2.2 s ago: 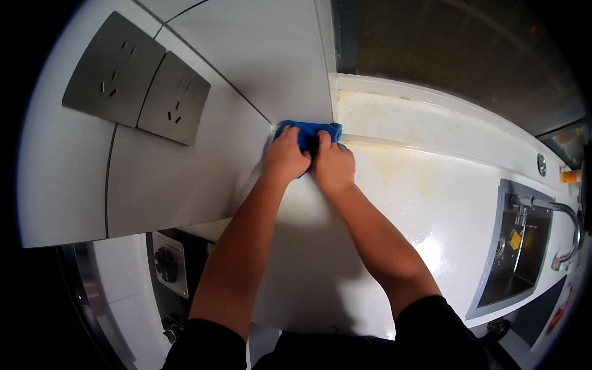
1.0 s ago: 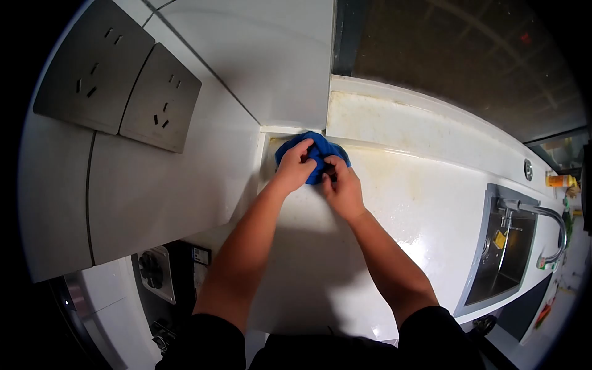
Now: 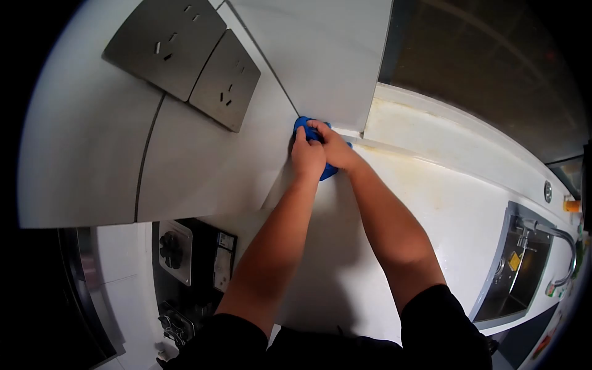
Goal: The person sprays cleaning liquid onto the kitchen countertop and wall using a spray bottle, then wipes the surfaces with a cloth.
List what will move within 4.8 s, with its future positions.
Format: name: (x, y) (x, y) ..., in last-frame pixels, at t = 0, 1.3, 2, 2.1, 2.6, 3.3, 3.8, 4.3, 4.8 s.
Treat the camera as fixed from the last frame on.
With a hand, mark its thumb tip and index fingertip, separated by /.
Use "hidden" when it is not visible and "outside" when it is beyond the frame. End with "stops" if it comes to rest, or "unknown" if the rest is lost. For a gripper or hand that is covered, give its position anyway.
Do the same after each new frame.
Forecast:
blue cleaning cloth: (319, 145) (277, 177) (231, 192) (260, 207) (192, 163) (413, 184) outside (395, 32) (376, 99)
left hand: (310, 140)/(298, 127) (296, 217)/(261, 175) (232, 251)/(232, 212) (252, 239)/(256, 203) (177, 235)/(180, 196) (374, 194)/(366, 196) (439, 88)/(456, 65) (404, 87)/(409, 71) (382, 139)/(385, 129)
right hand: (307, 144)/(307, 124) (241, 179)/(250, 150) (253, 183)/(224, 153) (267, 189)/(247, 164) (125, 210)/(113, 133) (435, 202)/(436, 166) unknown

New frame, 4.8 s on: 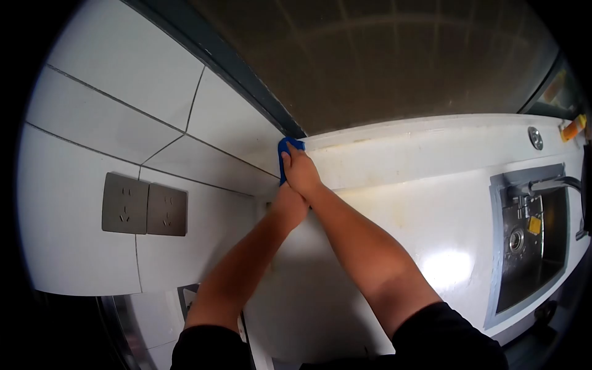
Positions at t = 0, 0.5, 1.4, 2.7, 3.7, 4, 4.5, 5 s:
blue cleaning cloth: (290, 162) (288, 176) (274, 170) (316, 187) (349, 173) (324, 172) (365, 159) (459, 143)
left hand: (308, 194)/(310, 182) (293, 205)/(290, 191) (274, 198)/(272, 197) (326, 222)/(311, 198) (341, 201)/(341, 187) (328, 218)/(326, 203) (369, 212)/(368, 189) (457, 195)/(462, 172)
right hand: (283, 154)/(287, 145) (273, 171)/(277, 157) (260, 179)/(271, 156) (303, 196)/(304, 171) (326, 158)/(323, 150) (304, 176)/(295, 161) (356, 162)/(346, 153) (466, 143)/(462, 132)

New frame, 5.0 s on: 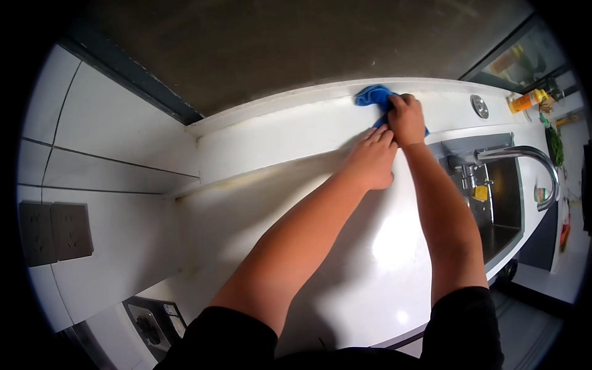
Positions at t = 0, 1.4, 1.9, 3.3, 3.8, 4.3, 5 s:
blue cleaning cloth: (387, 109) (293, 125) (266, 137) (368, 124) (445, 115) (400, 122) (341, 275)
left hand: (386, 167)/(391, 141) (310, 185)/(304, 162) (284, 189)/(279, 168) (352, 166)/(352, 130) (428, 151)/(439, 130) (383, 175)/(386, 151) (293, 284)/(297, 280)
right hand: (395, 110)/(390, 97) (283, 119)/(285, 112) (245, 126)/(252, 123) (347, 113)/(349, 106) (440, 94)/(443, 92) (383, 105)/(387, 103) (367, 233)/(381, 224)

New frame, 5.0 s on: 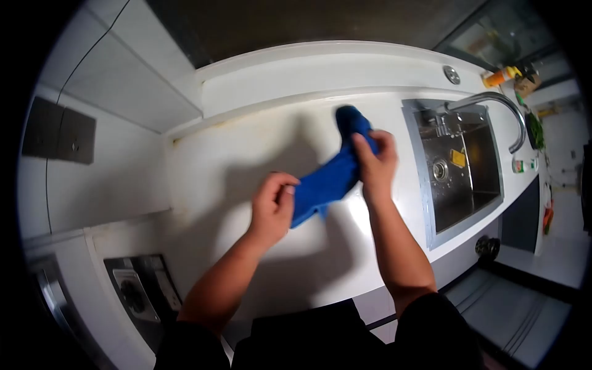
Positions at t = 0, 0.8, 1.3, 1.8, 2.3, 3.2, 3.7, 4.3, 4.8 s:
blue cleaning cloth: (333, 176) (342, 171) (363, 115) (253, 127) (197, 143) (212, 150) (198, 152) (233, 138) (204, 150)
left hand: (289, 186)/(293, 180) (350, 198)/(344, 168) (364, 126)/(362, 107) (248, 137)/(245, 121) (193, 156)/(184, 142) (221, 198)/(203, 177) (218, 193)/(204, 175) (254, 181)/(247, 160) (218, 193)/(208, 176)
right hand: (354, 136)/(364, 134) (351, 176)/(355, 159) (370, 112)/(380, 102) (255, 125)/(266, 112) (194, 148)/(191, 138) (213, 145)/(211, 129) (197, 154)/(193, 142) (245, 137)/(239, 128) (205, 148)/(206, 133)

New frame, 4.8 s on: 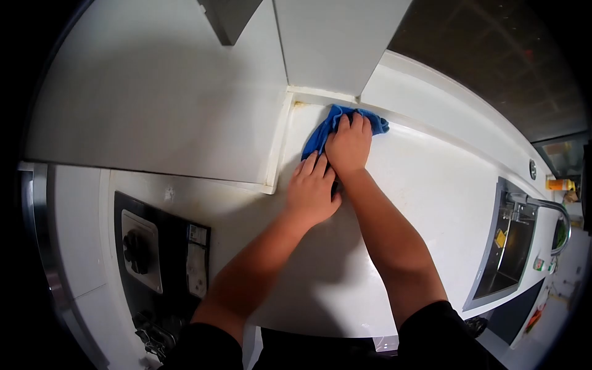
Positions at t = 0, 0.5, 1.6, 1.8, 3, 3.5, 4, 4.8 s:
blue cleaning cloth: (340, 135) (314, 131) (313, 135) (310, 137) (317, 142) (318, 144) (318, 144) (342, 148)
left hand: (339, 193)/(335, 169) (329, 192)/(324, 160) (328, 180)/(321, 151) (327, 178)/(322, 150) (327, 192)/(325, 169) (328, 191)/(324, 170) (330, 189)/(325, 167) (355, 196)/(345, 170)
right hand: (337, 132)/(345, 117) (306, 119)/(302, 107) (307, 129)/(304, 104) (307, 130)/(304, 106) (303, 133)/(304, 103) (301, 134)/(302, 104) (304, 135)/(303, 105) (340, 140)/(339, 115)

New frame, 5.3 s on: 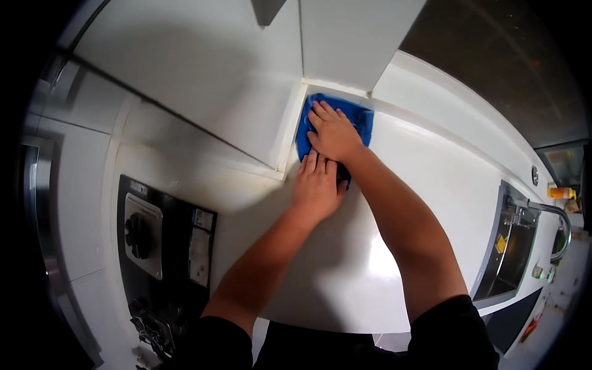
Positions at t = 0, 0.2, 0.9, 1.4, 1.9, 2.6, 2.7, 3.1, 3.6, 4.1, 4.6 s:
blue cleaning cloth: (333, 132) (325, 162) (399, 187) (450, 232) (279, 230) (336, 239) (374, 243) (469, 271) (407, 299) (247, 280) (292, 266)
left hand: (340, 183)/(334, 156) (323, 214)/(317, 188) (388, 243)/(392, 207) (428, 275)/(434, 246) (279, 299)/(276, 278) (336, 249)/(340, 223) (375, 252)/(383, 227) (467, 282)/(475, 265) (405, 309)/(414, 292) (249, 290)/(241, 270) (303, 274)/(294, 246)
right hand: (312, 136)/(316, 113) (303, 166)/(304, 141) (388, 185)/(395, 162) (435, 222)/(447, 203) (244, 248)/(240, 220) (343, 252)/(353, 225) (382, 253)/(393, 229) (467, 281)/(477, 267) (405, 305)/(419, 289) (250, 292)/(250, 271) (315, 271)/(313, 251)

